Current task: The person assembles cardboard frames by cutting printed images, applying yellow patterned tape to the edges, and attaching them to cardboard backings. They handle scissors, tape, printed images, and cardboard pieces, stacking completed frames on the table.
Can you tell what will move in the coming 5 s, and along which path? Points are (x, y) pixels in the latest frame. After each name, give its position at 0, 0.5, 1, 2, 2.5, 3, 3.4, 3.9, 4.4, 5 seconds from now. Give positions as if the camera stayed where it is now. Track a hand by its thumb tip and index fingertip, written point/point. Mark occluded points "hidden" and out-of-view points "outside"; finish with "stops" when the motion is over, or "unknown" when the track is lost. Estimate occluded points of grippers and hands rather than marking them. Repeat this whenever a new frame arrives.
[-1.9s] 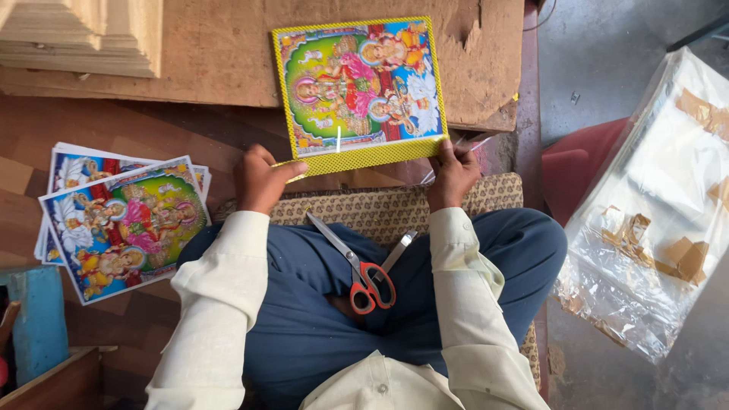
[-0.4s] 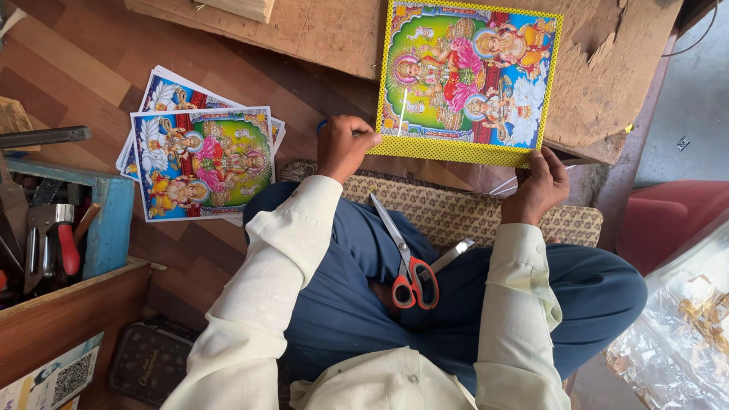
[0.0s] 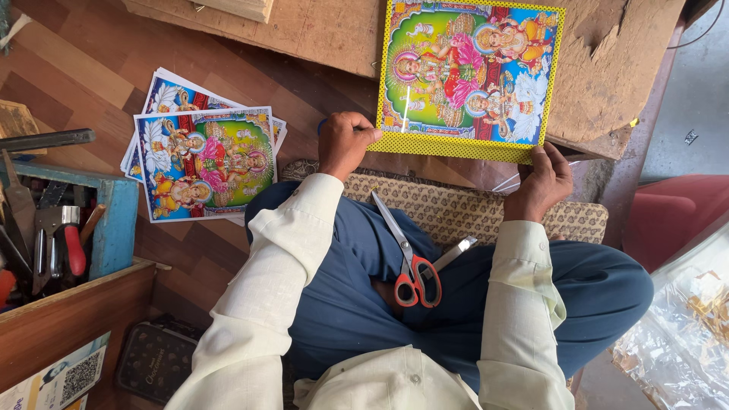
yellow-edged deity picture board: (469, 79) (467, 76) (473, 78) (490, 74) (490, 74) (490, 74) (490, 74) (490, 74) (489, 76) (469, 121)
yellow tape roll: (366, 139) (366, 143) (374, 147) (391, 146) (390, 147) (396, 146) (391, 146) (367, 100) (336, 41) (336, 41)
orange-handled scissors: (409, 254) (409, 254) (409, 254) (406, 254) (413, 219) (413, 198) (411, 202) (407, 250) stops
left hand: (380, 132)/(373, 134) (379, 132)/(373, 133) (387, 135)/(388, 136) (412, 129)/(413, 131) (412, 126)/(410, 129) (412, 128)/(413, 129) (408, 125)/(412, 127) (363, 50)/outside (386, 66)/(371, 48) (428, 112)/(380, 47)
right hand: (539, 148)/(543, 143) (541, 142)/(541, 140) (499, 130)/(515, 133) (408, 276)/(421, 244) (423, 228)/(405, 221) (415, 209)/(410, 197) (407, 213)/(411, 197) (406, 279)/(412, 250) (486, 108)/(484, 100) (533, 139)/(540, 121)

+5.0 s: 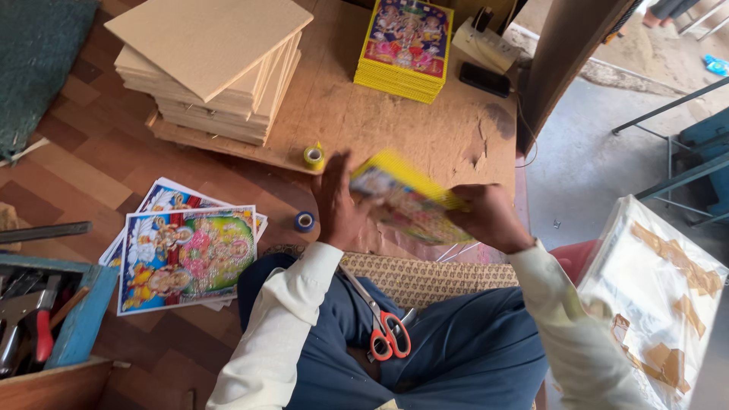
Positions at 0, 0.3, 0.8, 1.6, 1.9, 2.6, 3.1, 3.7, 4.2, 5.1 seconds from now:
yellow-edged deity picture board: (410, 199) (396, 212) (413, 212) (415, 215) (416, 212) (407, 210) (417, 216) (412, 210) stops
left hand: (382, 198)/(349, 155) (367, 203)/(359, 188) (358, 188)/(359, 187) (361, 187)/(358, 197) (363, 187)/(361, 197) (362, 188)/(361, 195) (401, 216)/(400, 199) (367, 210)/(371, 193) (398, 211)/(406, 206) (367, 198)/(349, 179)
right hand: (452, 212)/(454, 201) (428, 213)/(423, 200) (474, 230)/(475, 217) (481, 216)/(480, 223) (459, 211)/(474, 195) (419, 203)/(428, 210) (415, 201)/(423, 207) (413, 201)/(419, 205) (420, 193)/(424, 190) (462, 215)/(473, 205)

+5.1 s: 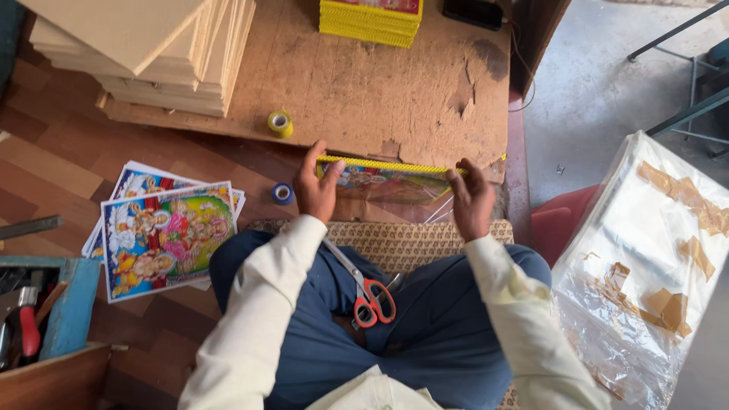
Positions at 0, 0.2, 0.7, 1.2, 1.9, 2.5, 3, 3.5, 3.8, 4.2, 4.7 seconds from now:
yellow-edged deity picture board: (391, 174) (393, 177) (392, 179) (392, 176) (378, 175) (375, 178) (359, 197) outside outside outside outside
left hand: (342, 163)/(323, 145) (347, 156)/(314, 146) (320, 150)/(324, 152) (332, 151)/(332, 147) (296, 139)/(298, 142) (288, 136)/(290, 132) (287, 125)/(299, 111) (328, 47)/(331, 39) outside (335, 15)/outside (340, 14)/outside
right hand: (448, 172)/(461, 159) (432, 169)/(461, 165) (468, 168)/(458, 168) (454, 169)/(451, 161) (439, 176)/(449, 162) (451, 177)/(442, 182) (431, 242)/(410, 242) (441, 42)/(437, 34) outside (408, 32)/(420, 9) (418, 36)/(427, 24)

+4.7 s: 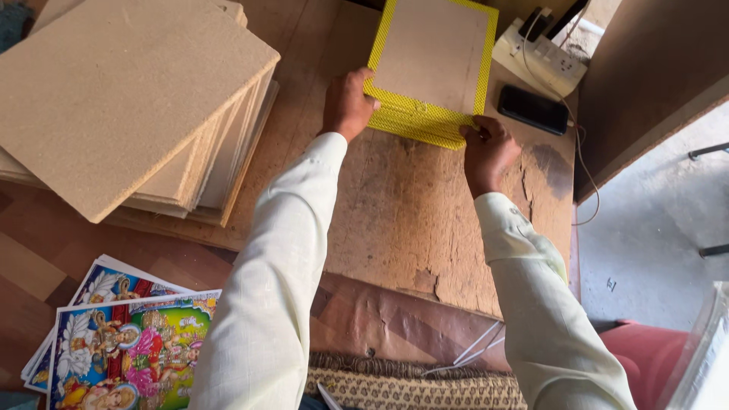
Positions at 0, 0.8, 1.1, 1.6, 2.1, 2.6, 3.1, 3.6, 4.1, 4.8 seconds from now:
yellow-edged deity picture board: (433, 55) (445, 91) stops
plain brown backing board: (114, 93) (114, 93) (120, 88) (116, 96) (420, 248) (455, 301) (426, 260) (411, 260) (405, 257) (472, 252)
left hand: (379, 100)/(371, 66) (188, 232)/(158, 224) (119, 166)/(86, 169) (121, 163)/(114, 157) (294, 282)/(294, 266) (366, 341)/(376, 314) (357, 283)/(359, 288) (380, 299)/(350, 261) (355, 289)/(347, 270) (409, 343)/(389, 288)
right hand: (466, 129)/(478, 118) (429, 340)/(434, 321) (429, 320)/(437, 304) (430, 312)/(437, 298) (553, 305)/(487, 279) (526, 321)/(504, 303) (455, 320)/(447, 311) (430, 327)/(441, 301) (455, 358)/(470, 335) (487, 319)/(486, 300)

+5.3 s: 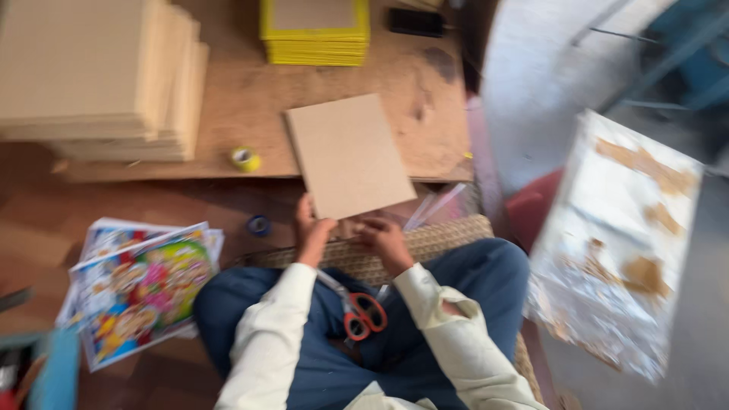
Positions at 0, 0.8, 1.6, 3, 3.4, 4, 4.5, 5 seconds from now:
plain brown backing board: (350, 155) (283, 133) (283, 133) (283, 133) (283, 133) (283, 133) (321, 162) (334, 156)
white-bordered deity print: (142, 294) (142, 294) (149, 283) (338, 169) (349, 177) (342, 172) (344, 153) (346, 152)
left hand: (334, 217)/(321, 190) (189, 245)/(140, 240) (223, 279)/(190, 270) (312, 198)/(277, 181) (329, 214)/(322, 203) (314, 213)/(303, 203) (321, 200)/(304, 180) (326, 216)/(314, 189)
right hand: (358, 222)/(354, 219) (466, 263)/(468, 258) (457, 256)/(460, 252) (396, 200)/(395, 196) (403, 199)/(422, 186) (397, 203)/(405, 196) (386, 209)/(405, 179) (391, 207)/(400, 185)

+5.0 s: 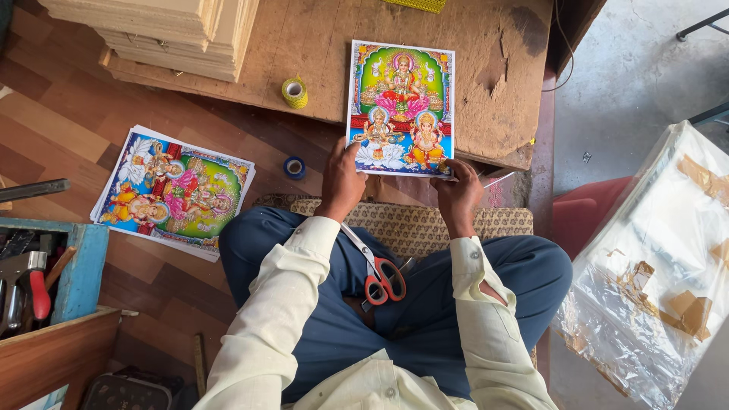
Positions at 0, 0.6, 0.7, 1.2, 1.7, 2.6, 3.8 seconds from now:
orange-handled scissors: (371, 257) (371, 257) (371, 257) (372, 260) (388, 269) (416, 236) (417, 238)
plain brown backing board: (401, 110) (388, 113) (387, 112) (382, 114) (343, 94) stops
white-bordered deity print: (401, 109) (388, 108) (388, 107) (390, 108) (378, 115) (386, 128) (389, 129)
left hand: (363, 173)/(357, 142) (344, 164)/(342, 139) (348, 162)/(336, 134) (350, 158)/(333, 144) (321, 153)/(312, 156) (411, 190)/(410, 184) (412, 194)/(412, 188)
right hand: (432, 179)/(447, 157) (423, 184)/(442, 165) (429, 193)/(440, 179) (380, 290)/(386, 259) (398, 277)/(389, 281) (415, 246)/(407, 242) (408, 249)/(407, 240)

